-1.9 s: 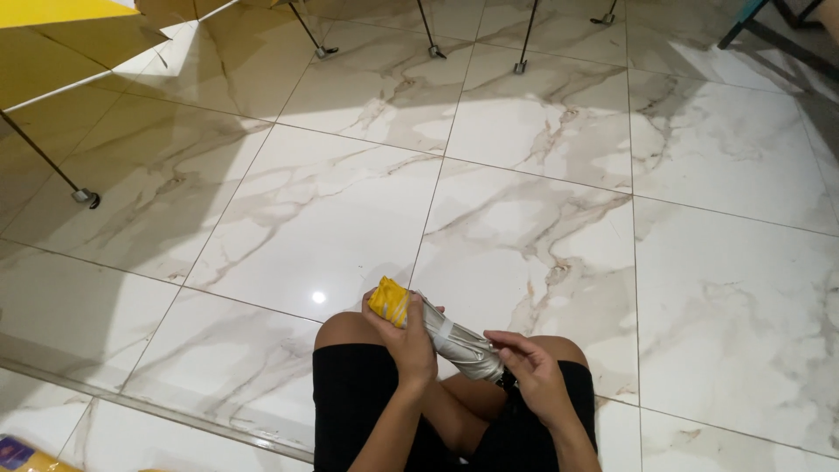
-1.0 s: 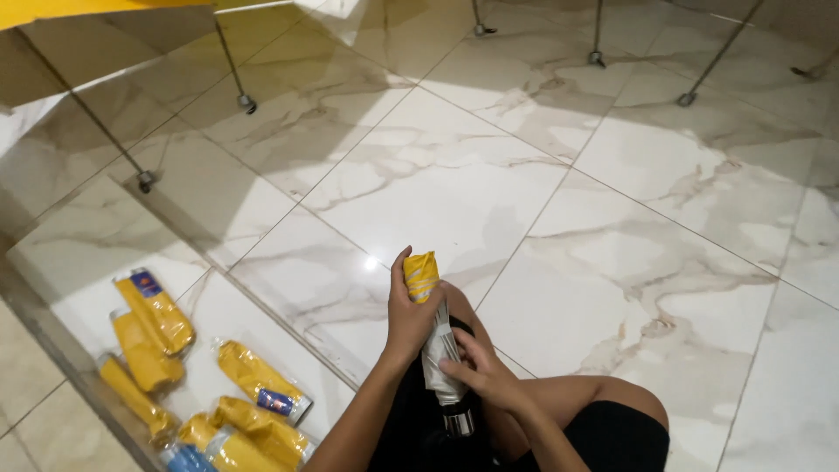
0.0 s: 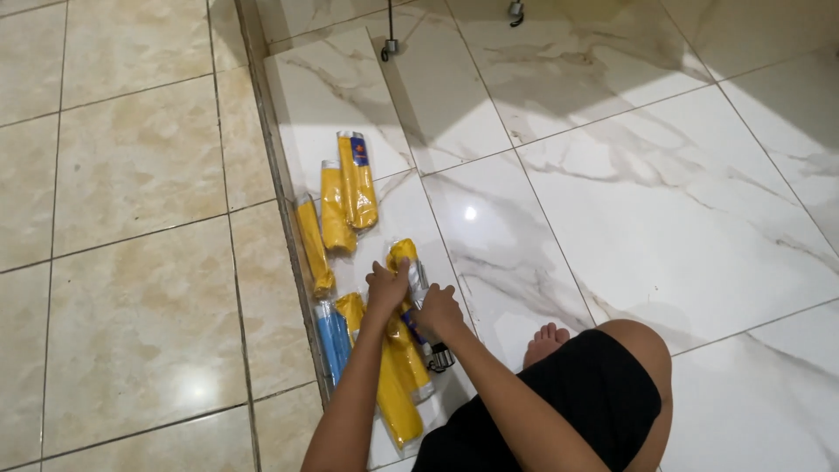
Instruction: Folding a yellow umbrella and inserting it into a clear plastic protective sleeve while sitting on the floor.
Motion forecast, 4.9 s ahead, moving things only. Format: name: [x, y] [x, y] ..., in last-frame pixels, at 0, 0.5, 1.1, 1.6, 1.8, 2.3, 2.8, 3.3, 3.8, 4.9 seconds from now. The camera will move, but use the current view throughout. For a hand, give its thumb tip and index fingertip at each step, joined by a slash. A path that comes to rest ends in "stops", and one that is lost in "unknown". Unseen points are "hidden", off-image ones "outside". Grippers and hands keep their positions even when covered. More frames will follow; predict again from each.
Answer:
folded yellow and silver umbrella: [419, 299] [415, 302] [475, 252] [720, 319] [837, 410] outside outside outside outside [763, 465]
yellow fabric umbrella cover with blue tag: [404, 308] [398, 298] [452, 252] [670, 296] [754, 344] outside outside outside outside outside
clear plastic sleeve: [401, 302] [397, 293] [450, 247] [666, 288] [747, 333] outside outside outside outside [707, 400]
left hand: [409, 256]/[376, 264] [412, 267]/[385, 276] [467, 220]/[450, 210] [711, 285]/[680, 236] [798, 333]/[775, 291] outside outside outside outside [716, 425]/[692, 410]
right hand: [415, 320]/[432, 299] [409, 319]/[427, 290] [450, 265]/[459, 256] [692, 322]/[695, 310] [800, 407]/[800, 389] outside outside outside outside [764, 444]/[767, 459]

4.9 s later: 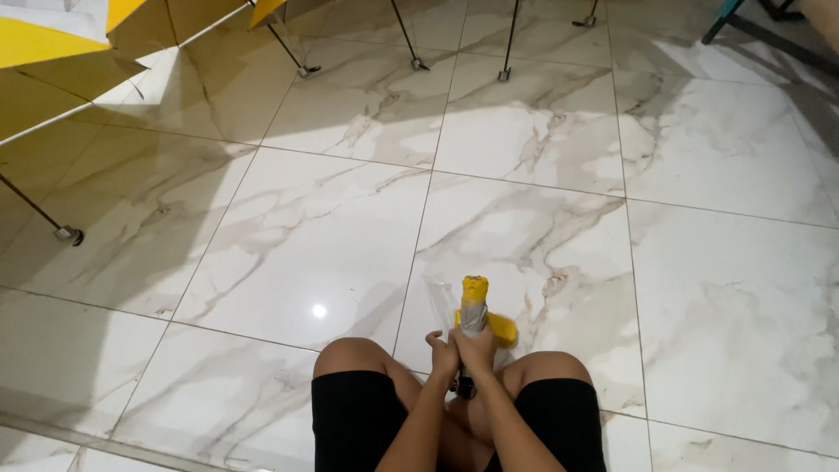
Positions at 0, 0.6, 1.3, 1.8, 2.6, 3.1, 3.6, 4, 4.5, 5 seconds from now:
folded yellow and silver umbrella: [471, 330] [474, 325] [484, 330] [510, 398] [491, 415] [489, 401] [493, 426] [508, 444] [506, 452] [494, 456]
yellow fabric umbrella cover with blue tag: [492, 328] [499, 325] [456, 260] [409, 299] [421, 341] [441, 372] [446, 365] [432, 371] [463, 386] [444, 399]
clear plastic sleeve: [443, 315] [419, 437] stops
left hand: [450, 329]/[442, 332] [456, 328]/[456, 314] [475, 288]/[484, 289] [426, 316]/[428, 296] [425, 331]/[379, 315] [425, 348]/[429, 351] [444, 349]/[440, 349] [458, 369]/[462, 363] [459, 382]/[466, 374] [452, 404]/[457, 388]
right hand: [453, 324]/[474, 321] [457, 321]/[471, 319] [474, 350]/[481, 333] [485, 384]/[496, 373] [468, 414]/[467, 372] [465, 402]/[469, 381] [459, 402]/[469, 387] [476, 394]/[469, 380] [469, 400]/[483, 379] [480, 386]/[492, 370]

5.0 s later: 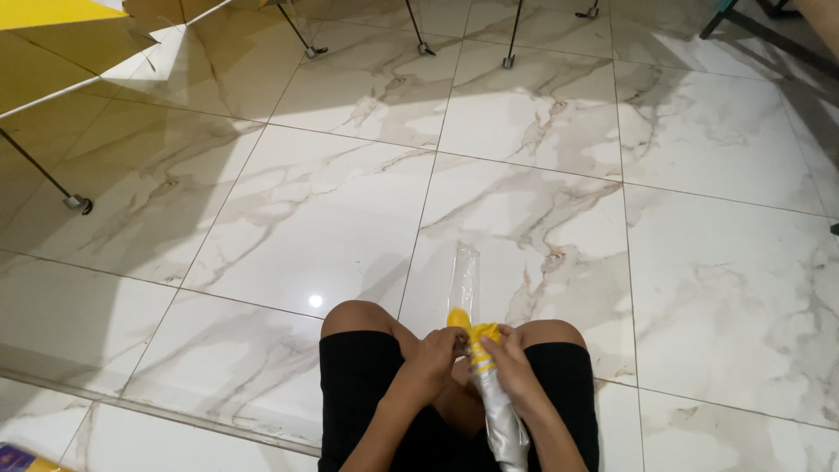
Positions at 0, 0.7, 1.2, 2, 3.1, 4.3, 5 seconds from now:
folded yellow and silver umbrella: [498, 400] [455, 359] [451, 368] [451, 354] [452, 351] [487, 309] [507, 376]
yellow fabric umbrella cover with blue tag: [459, 325] [444, 313] [444, 313] [444, 313] [444, 313] [449, 281] [460, 320]
left hand: [459, 351]/[464, 339] [474, 346]/[471, 342] [438, 350]/[441, 349] [461, 309]/[455, 322] [456, 307]/[456, 315] [424, 284]/[429, 298] [452, 333]/[459, 334]
right hand: [486, 335]/[497, 324] [462, 395]/[491, 358] [485, 414]/[473, 437] [473, 356]/[471, 350] [469, 354]/[460, 351] [450, 270]/[460, 275] [476, 334]/[475, 333]

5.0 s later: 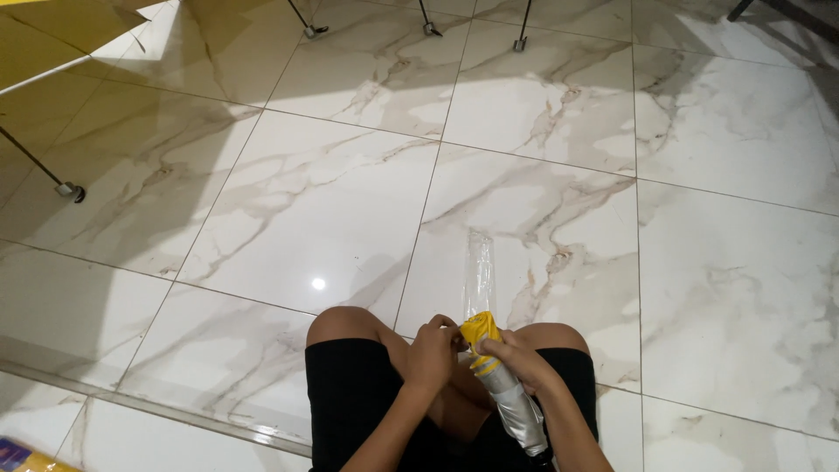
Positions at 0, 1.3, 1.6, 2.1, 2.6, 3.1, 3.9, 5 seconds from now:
folded yellow and silver umbrella: [509, 391] [514, 409] [505, 410] [493, 410] [494, 412] [494, 412] [502, 425] [480, 417]
yellow fabric umbrella cover with blue tag: [461, 341] [482, 338] [469, 321] [458, 327] [479, 336] [476, 349] [486, 334] [441, 331]
left hand: [453, 341]/[461, 342] [463, 346]/[467, 340] [470, 349]/[473, 348] [477, 339]/[469, 338] [465, 336]/[459, 339] [470, 336]/[461, 341] [477, 370]/[478, 358] [481, 356]/[477, 357]
right hand: [478, 346]/[477, 342] [476, 358]/[486, 343] [474, 352]/[494, 333] [484, 348]/[489, 337] [488, 350]/[491, 337] [494, 355]/[492, 343] [493, 360]/[501, 354] [472, 444]/[495, 414]

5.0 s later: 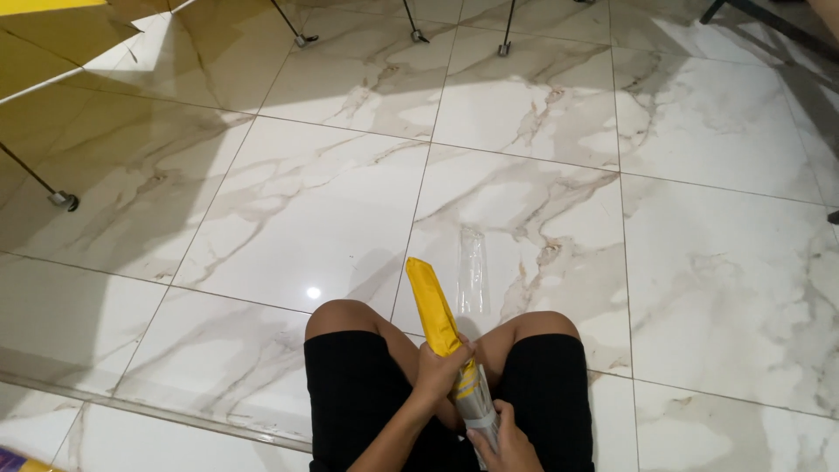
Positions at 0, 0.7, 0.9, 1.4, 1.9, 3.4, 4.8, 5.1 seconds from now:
folded yellow and silver umbrella: [475, 404] [469, 380] [465, 385] [459, 393] [450, 402] [465, 413] stops
yellow fabric umbrella cover with blue tag: [433, 309] [421, 276] [408, 272] [388, 282] [421, 298] [451, 297] [467, 294] [461, 295]
left hand: [474, 343]/[470, 344] [451, 301]/[461, 310] [450, 303]/[455, 301] [459, 319]/[453, 321] [455, 329]/[456, 343] [487, 352]/[483, 351] [450, 361]/[455, 353] [450, 359]/[447, 356]
right hand: [467, 431]/[489, 402] [463, 411]/[471, 382] [478, 407]/[464, 393] [456, 413]/[462, 386] [475, 399]/[434, 395] [481, 363]/[449, 388] [483, 373]/[480, 354] [474, 378]/[476, 355]

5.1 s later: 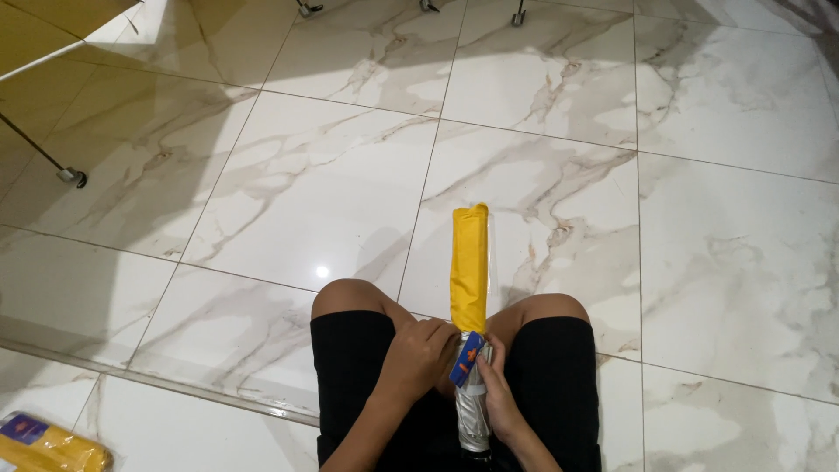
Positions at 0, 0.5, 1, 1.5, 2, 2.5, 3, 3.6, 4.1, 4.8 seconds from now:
folded yellow and silver umbrella: [472, 393] [470, 396] [459, 383] [473, 368] [469, 356] [472, 347] [466, 360] [465, 335] [461, 319] [435, 302]
yellow fabric umbrella cover with blue tag: [469, 273] [458, 275] [426, 272] [432, 256] [429, 251] [436, 257] [435, 263] [423, 255] [438, 264] [410, 259]
left hand: [457, 337]/[455, 334] [455, 344]/[453, 341] [452, 304]/[455, 313] [463, 313]/[473, 310] [473, 294]/[470, 299] [486, 310]/[476, 322] [470, 309]/[470, 314] [472, 297]/[472, 299] [460, 274]/[452, 253] [435, 258]/[429, 255]
right hand: [482, 356]/[483, 333] [477, 358]/[479, 336] [463, 378]/[457, 354] [482, 353]/[456, 373] [463, 362]/[460, 355] [465, 365]/[469, 334] [468, 370]/[457, 357] [477, 358]/[465, 366] [479, 363]/[472, 342] [469, 370]/[483, 339]

